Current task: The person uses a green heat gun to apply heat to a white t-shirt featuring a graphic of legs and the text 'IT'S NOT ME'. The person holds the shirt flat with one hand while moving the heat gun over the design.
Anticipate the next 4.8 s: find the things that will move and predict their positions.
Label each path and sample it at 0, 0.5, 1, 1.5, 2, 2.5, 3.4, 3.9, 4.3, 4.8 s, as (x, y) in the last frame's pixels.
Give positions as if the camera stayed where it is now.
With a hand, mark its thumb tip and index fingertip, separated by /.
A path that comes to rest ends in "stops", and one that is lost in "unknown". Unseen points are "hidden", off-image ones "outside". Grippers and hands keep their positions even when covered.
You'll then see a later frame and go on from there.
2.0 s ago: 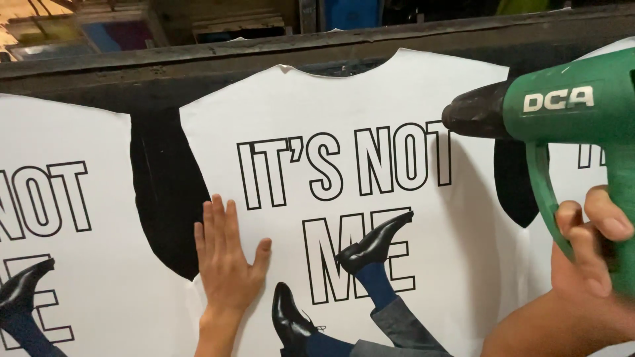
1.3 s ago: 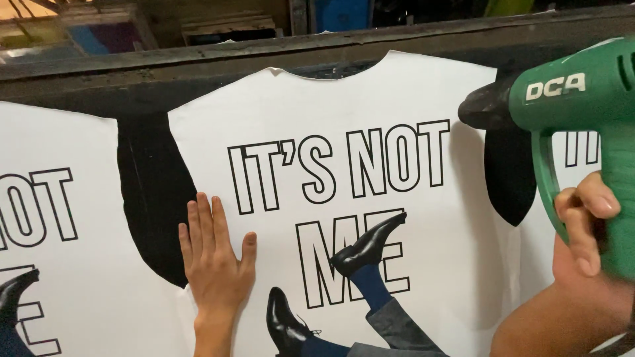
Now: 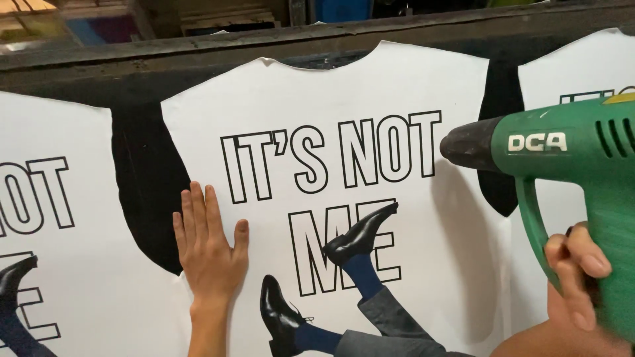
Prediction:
green DCA heat gun: (590, 173) (590, 198) (576, 214) (574, 195) (569, 154) (546, 123) (566, 173) (562, 207) (545, 226) (527, 215)
right hand: (627, 253)/(610, 265) (628, 281)/(611, 300) (591, 277)/(600, 301) (605, 255)/(593, 281) (613, 228)/(589, 244) (618, 308)/(579, 200) (590, 255)/(577, 276) (592, 286)/(578, 305) (619, 308)/(542, 326) (572, 253)/(544, 313)

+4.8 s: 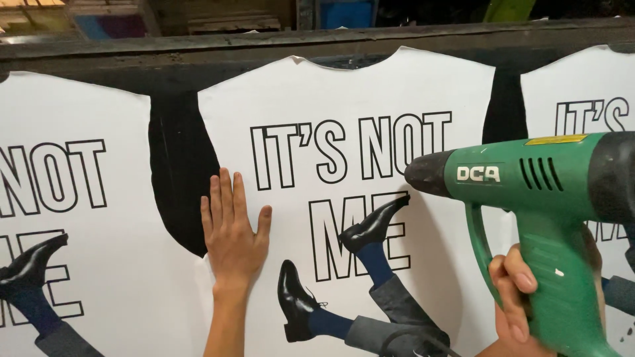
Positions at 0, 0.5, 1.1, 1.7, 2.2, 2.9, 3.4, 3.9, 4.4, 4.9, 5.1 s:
green DCA heat gun: (529, 203) (527, 181) (528, 144) (549, 126) (554, 162) (535, 205) (512, 191) (522, 146) (499, 127) (507, 134) (509, 145)
right hand: (568, 236)/(544, 288) (542, 265)/(542, 261) (565, 214)/(545, 219) (599, 253)/(563, 196) (590, 235)/(567, 240) (578, 251)/(545, 274) (546, 231)/(531, 268) (546, 214)/(530, 232) (527, 190)/(512, 198) (536, 195)/(515, 208) (538, 209)/(520, 225)

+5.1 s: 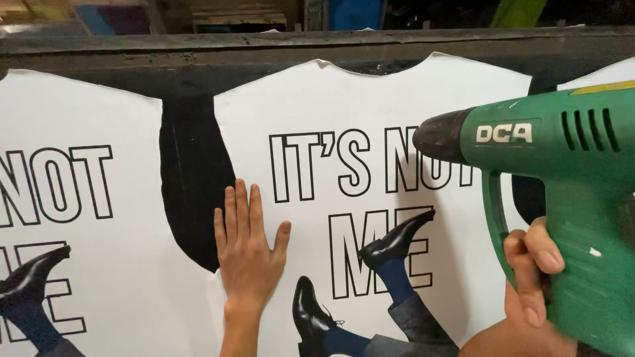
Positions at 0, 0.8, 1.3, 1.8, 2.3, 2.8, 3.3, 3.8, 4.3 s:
green DCA heat gun: (563, 169) (558, 221) (545, 234) (536, 188) (524, 190) (529, 221) (526, 230) (524, 198) (534, 158)
right hand: (597, 243)/(575, 259) (574, 293)/(565, 309) (599, 268)/(542, 320) (587, 219)/(547, 268) (578, 222)/(540, 258) (595, 250)/(535, 320) (579, 256)/(538, 314) (565, 275)/(528, 286) (548, 234)/(525, 245)

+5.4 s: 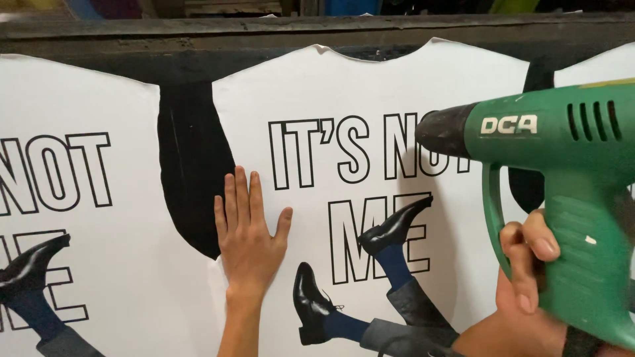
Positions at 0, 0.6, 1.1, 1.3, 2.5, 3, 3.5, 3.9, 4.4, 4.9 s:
green DCA heat gun: (567, 162) (538, 164) (481, 131) (466, 127) (490, 186) (491, 207) (475, 198) (482, 214) (501, 217) (510, 199)
left hand: (287, 208)/(253, 173) (288, 208)/(253, 173) (289, 208)/(254, 174) (290, 209)/(255, 174) (287, 210)/(260, 175) (288, 210)/(263, 175) (285, 212)/(259, 177) (288, 213)/(262, 177) (292, 214)/(266, 176) (291, 212)/(269, 176)
right hand: (598, 262)/(571, 249) (581, 240)/(564, 237) (555, 243)/(523, 169) (565, 309)/(523, 141) (559, 218)/(503, 266) (547, 227)/(499, 279) (530, 214)/(486, 283) (588, 237)/(540, 292) (616, 252)/(557, 279) (571, 228)/(503, 270)

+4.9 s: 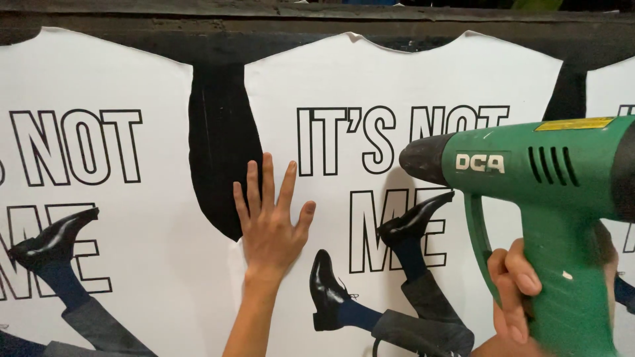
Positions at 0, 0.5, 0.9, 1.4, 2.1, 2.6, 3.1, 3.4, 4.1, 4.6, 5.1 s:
green DCA heat gun: (536, 197) (534, 161) (544, 139) (567, 140) (484, 112) (485, 133) (469, 144) (441, 116) (384, 122) (406, 161) (407, 195)
left hand: (311, 200)/(292, 163) (312, 200)/(293, 164) (312, 200)/(294, 164) (313, 201)/(292, 164) (316, 202)/(290, 164) (314, 205)/(287, 166) (308, 208)/(287, 171) (307, 209)/(287, 173) (297, 217)/(279, 183) (292, 222)/(275, 187) (285, 229)/(274, 196)
right hand: (598, 229)/(525, 267) (583, 212)/(548, 246) (588, 250)/(551, 223) (596, 231)/(565, 219) (535, 139)/(486, 192) (537, 158)/(487, 219) (519, 167)/(476, 236) (529, 198)/(483, 157) (486, 271)/(434, 123) (456, 167)/(398, 192) (464, 196)/(409, 230)

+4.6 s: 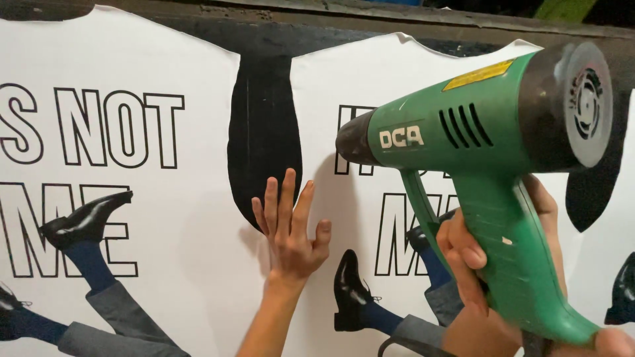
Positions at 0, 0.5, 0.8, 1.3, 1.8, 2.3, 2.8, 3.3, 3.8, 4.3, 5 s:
green DCA heat gun: (468, 167) (460, 202) (469, 167) (489, 141) (485, 203) (503, 197) (513, 136) (533, 159) (534, 214) (569, 250) (578, 343)
left hand: (326, 220)/(311, 184) (320, 227)/(309, 192) (326, 214)/(311, 182) (344, 203)/(328, 168) (327, 216)/(314, 181) (332, 206)/(319, 174) (339, 202)/(326, 170) (343, 201)/(328, 168) (335, 200)/(323, 167) (339, 196)/(329, 164) (332, 193)/(321, 159)
right hand: (520, 177)/(462, 198) (523, 207)/(463, 237) (541, 198)/(482, 237) (563, 203)/(542, 154) (537, 208)/(479, 197) (556, 206)/(523, 289) (564, 162)/(508, 207) (588, 187)/(522, 252) (579, 232)/(539, 297) (622, 276)/(569, 333) outside

